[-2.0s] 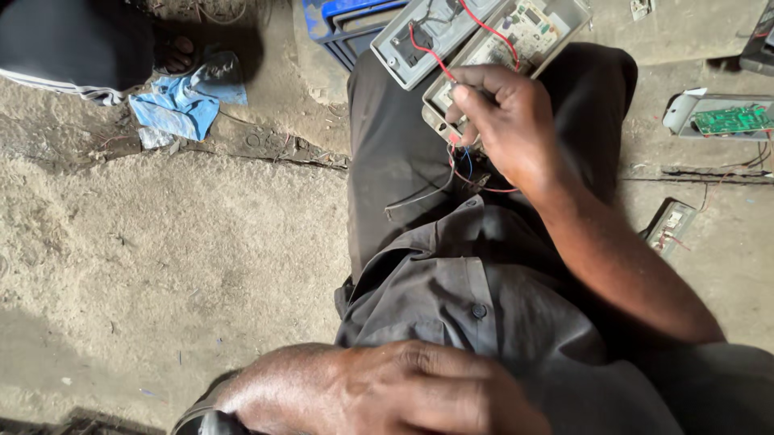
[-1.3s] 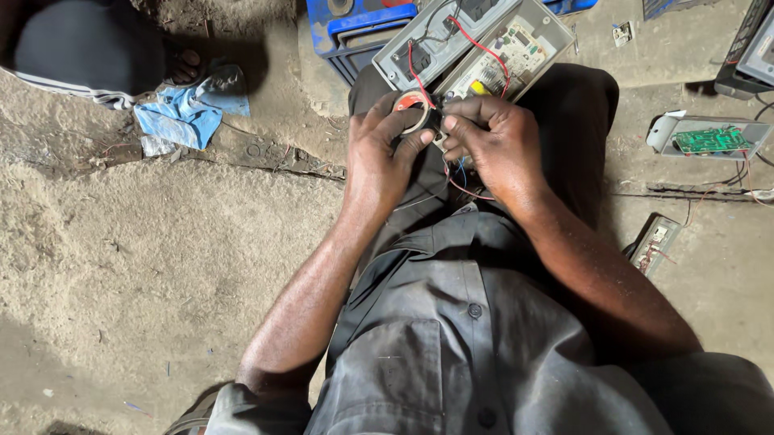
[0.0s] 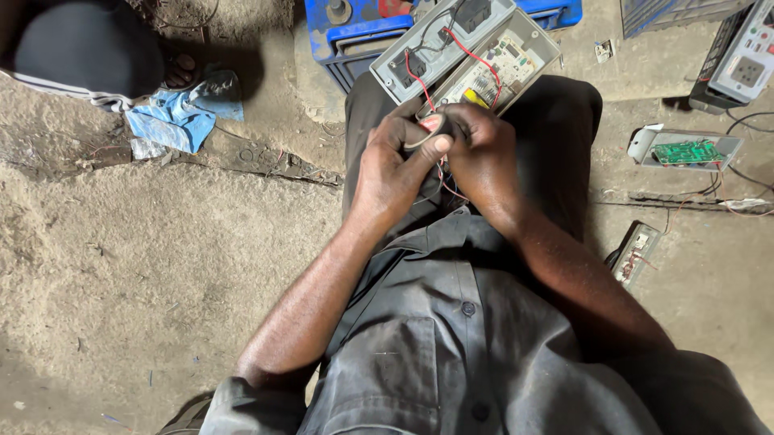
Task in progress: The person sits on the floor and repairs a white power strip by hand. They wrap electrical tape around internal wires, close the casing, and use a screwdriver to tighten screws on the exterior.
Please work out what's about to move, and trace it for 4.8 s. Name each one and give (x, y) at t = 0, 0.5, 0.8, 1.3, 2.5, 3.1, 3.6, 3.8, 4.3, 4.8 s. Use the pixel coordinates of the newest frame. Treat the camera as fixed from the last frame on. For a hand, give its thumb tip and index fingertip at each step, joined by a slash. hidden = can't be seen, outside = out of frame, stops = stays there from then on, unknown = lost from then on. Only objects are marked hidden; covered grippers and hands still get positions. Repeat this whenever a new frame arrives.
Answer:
black electrical tape roll: (429, 130) (440, 108) (421, 97) (414, 98) (440, 114) (411, 95) (415, 96) (415, 95) (398, 124) (432, 101)
opened white power strip with red wires: (464, 65) (454, 68) (446, 67) (442, 74) (430, 82) stops
left hand: (444, 144)/(430, 139) (452, 130)/(429, 127) (450, 116)/(398, 95) (381, 126)/(397, 98) (418, 139)/(407, 94) (389, 115)/(381, 105) (394, 128)/(403, 102) (389, 117)/(401, 97) (403, 132)/(382, 114) (437, 125)/(418, 110)
right hand: (447, 121)/(439, 114) (444, 134)/(440, 141) (439, 136)/(436, 142) (422, 130)/(419, 135) (416, 132)/(412, 134) (412, 131)/(412, 132) (418, 129)/(419, 136) (420, 127)/(421, 132) (415, 117)/(420, 130) (422, 127)/(422, 128)

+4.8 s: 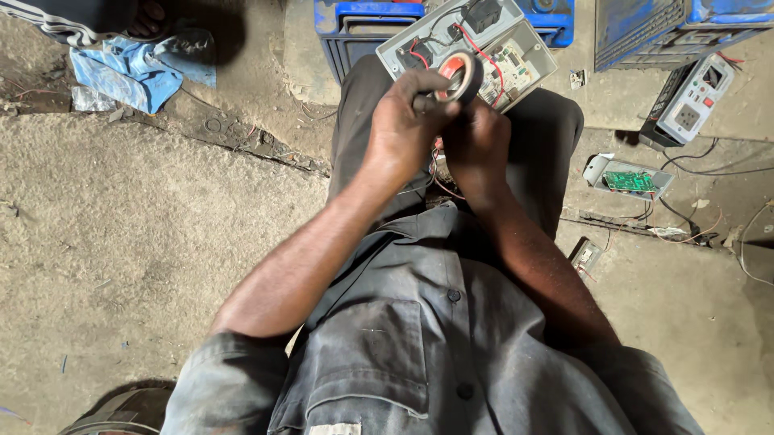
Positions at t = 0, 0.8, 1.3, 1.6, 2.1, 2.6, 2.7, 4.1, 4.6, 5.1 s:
black electrical tape roll: (461, 79) (422, 77) (422, 99) (454, 79) (439, 72) (443, 74) (438, 73) (443, 78) (439, 78) (457, 94)
left hand: (463, 103)/(443, 86) (426, 93)/(413, 75) (435, 101)/(411, 91) (465, 102)/(450, 92) (441, 82)/(405, 65) (420, 101)/(429, 68) (423, 104)/(428, 67) (441, 83)/(404, 70) (430, 109)/(423, 79) (440, 109)/(442, 96)
right hand: (445, 105)/(442, 106) (445, 97)/(446, 106) (442, 94)/(441, 105) (438, 105)/(444, 104) (439, 107)/(441, 111) (443, 106)/(442, 106) (445, 106)/(448, 99) (432, 110)/(441, 109) (443, 98)/(446, 99) (449, 101)/(456, 96)

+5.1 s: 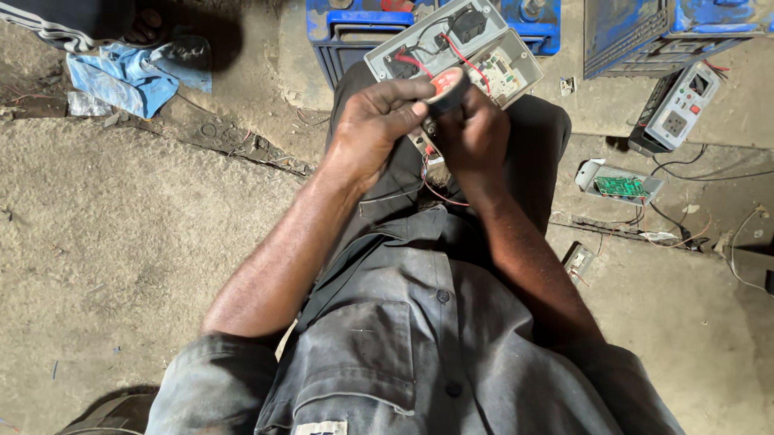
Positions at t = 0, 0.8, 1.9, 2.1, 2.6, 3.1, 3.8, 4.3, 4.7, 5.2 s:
black electrical tape roll: (445, 92) (422, 76) (406, 88) (400, 93) (389, 119) (388, 117) (388, 121) (387, 120) (380, 128) (385, 129)
opened white power strip with red wires: (453, 66) (449, 71) (442, 71) (439, 72) (431, 73) (427, 75) (425, 79) (426, 76) (424, 77) (420, 82)
left hand: (427, 106)/(430, 94) (425, 97)/(403, 99) (413, 116)/(402, 88) (412, 113)/(395, 96) (392, 140)/(382, 122) (393, 137)/(381, 119) (398, 143)/(382, 121) (399, 137)/(384, 123) (388, 144)/(375, 139) (394, 144)/(378, 139)
right hand: (436, 99)/(444, 94) (422, 106)/(429, 112) (425, 98)/(433, 90) (421, 97)/(431, 97) (421, 93)/(425, 92) (414, 96)/(407, 95) (408, 102)/(413, 100) (406, 98)/(406, 99) (403, 101)/(407, 101) (401, 107)/(411, 105)

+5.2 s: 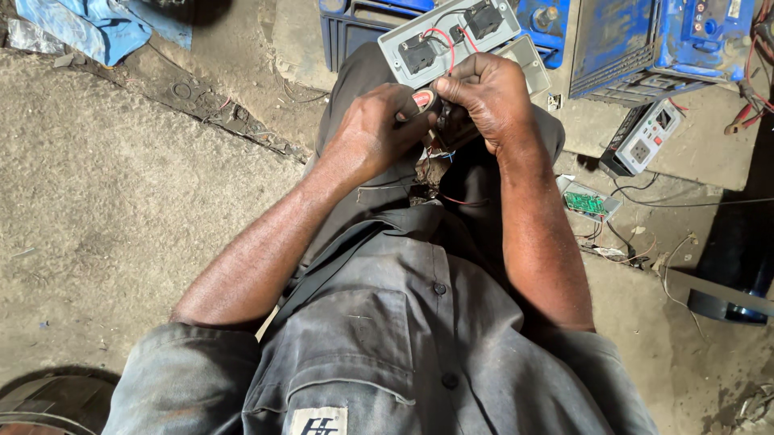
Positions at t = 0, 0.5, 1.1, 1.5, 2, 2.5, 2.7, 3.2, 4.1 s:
black electrical tape roll: (422, 104) (422, 107) (422, 111) (422, 113) (435, 113) (433, 105) (432, 114) (411, 101) hidden
left hand: (431, 122)/(412, 115) (432, 122)/(416, 116) (430, 125)/(409, 126) (430, 128)/(414, 118) (451, 119)/(427, 98) (454, 93)/(435, 96) (450, 111)/(438, 97) (414, 85)/(426, 90) (445, 77)/(447, 64)
right hand: (439, 84)/(449, 84) (438, 83)/(448, 80) (444, 93)/(434, 90) (443, 91)/(439, 91) (443, 87)/(446, 88) (449, 78)/(449, 85) (441, 70)/(442, 81) (456, 70)/(446, 74) (462, 91)/(454, 84)

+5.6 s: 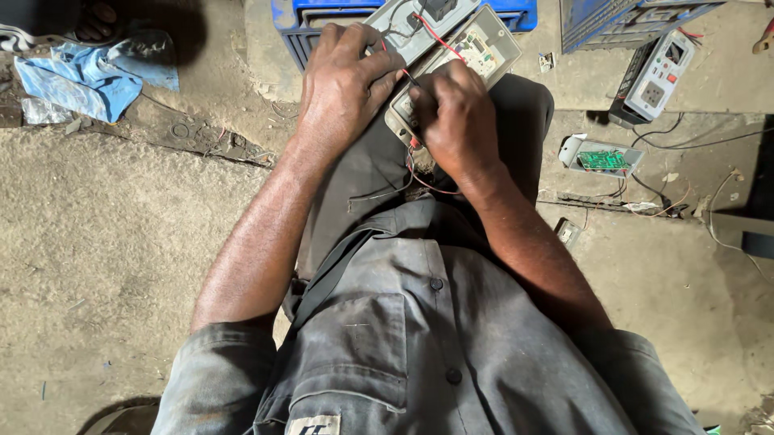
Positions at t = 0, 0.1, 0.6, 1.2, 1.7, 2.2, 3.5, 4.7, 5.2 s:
black electrical tape roll: hidden hidden hidden (342, 136) hidden hidden hidden (409, 55) (419, 70)
opened white power strip with red wires: (433, 52) (433, 51) (433, 58) (440, 49) (445, 34) (453, 23) (446, 3) (458, 9) (456, 23)
left hand: (398, 77)/(396, 60) (396, 76)/(395, 59) (384, 90)/(378, 54) (380, 159)/(342, 92) (484, 431)/(566, 351) (430, 433)/(505, 369) (430, 319)/(456, 336) (431, 90)/(410, 30) (429, 107)/(432, 64)
right hand: (422, 88)/(435, 94) (418, 86)/(431, 95) (410, 94)/(419, 88) (537, 36)/(556, 16) (523, 28)/(515, 31) (531, 44)/(530, 42) (469, 55)/(480, 49) (467, 65)/(458, 59) (446, 84)/(453, 59)

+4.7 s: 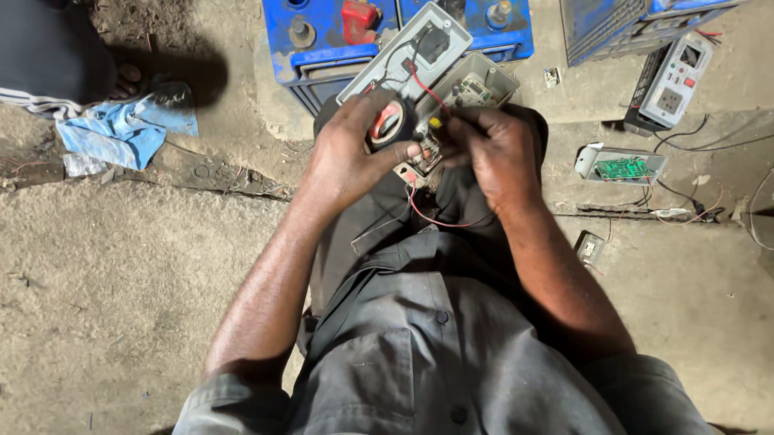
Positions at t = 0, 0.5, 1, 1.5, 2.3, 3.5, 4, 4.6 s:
black electrical tape roll: (391, 123) (402, 138) (404, 142) (405, 144) (406, 151) (427, 119) (425, 128) (421, 151)
opened white power strip with red wires: (429, 87) (430, 98) (432, 107) (431, 112) (431, 116) (431, 118) (431, 122) (430, 127)
left hand: (416, 154)/(391, 100) (415, 171)/(414, 131) (410, 173)/(409, 146) (411, 172)/(406, 144) (409, 179)/(397, 151) (403, 137)/(414, 121) (403, 153)/(417, 131) (413, 152)/(400, 142)
right hand: (451, 123)/(443, 116) (432, 143)/(438, 116) (432, 140)/(430, 141) (433, 148)/(432, 142) (430, 143)/(426, 151) (430, 158)/(426, 159) (433, 156)/(432, 159) (442, 143)/(441, 153)

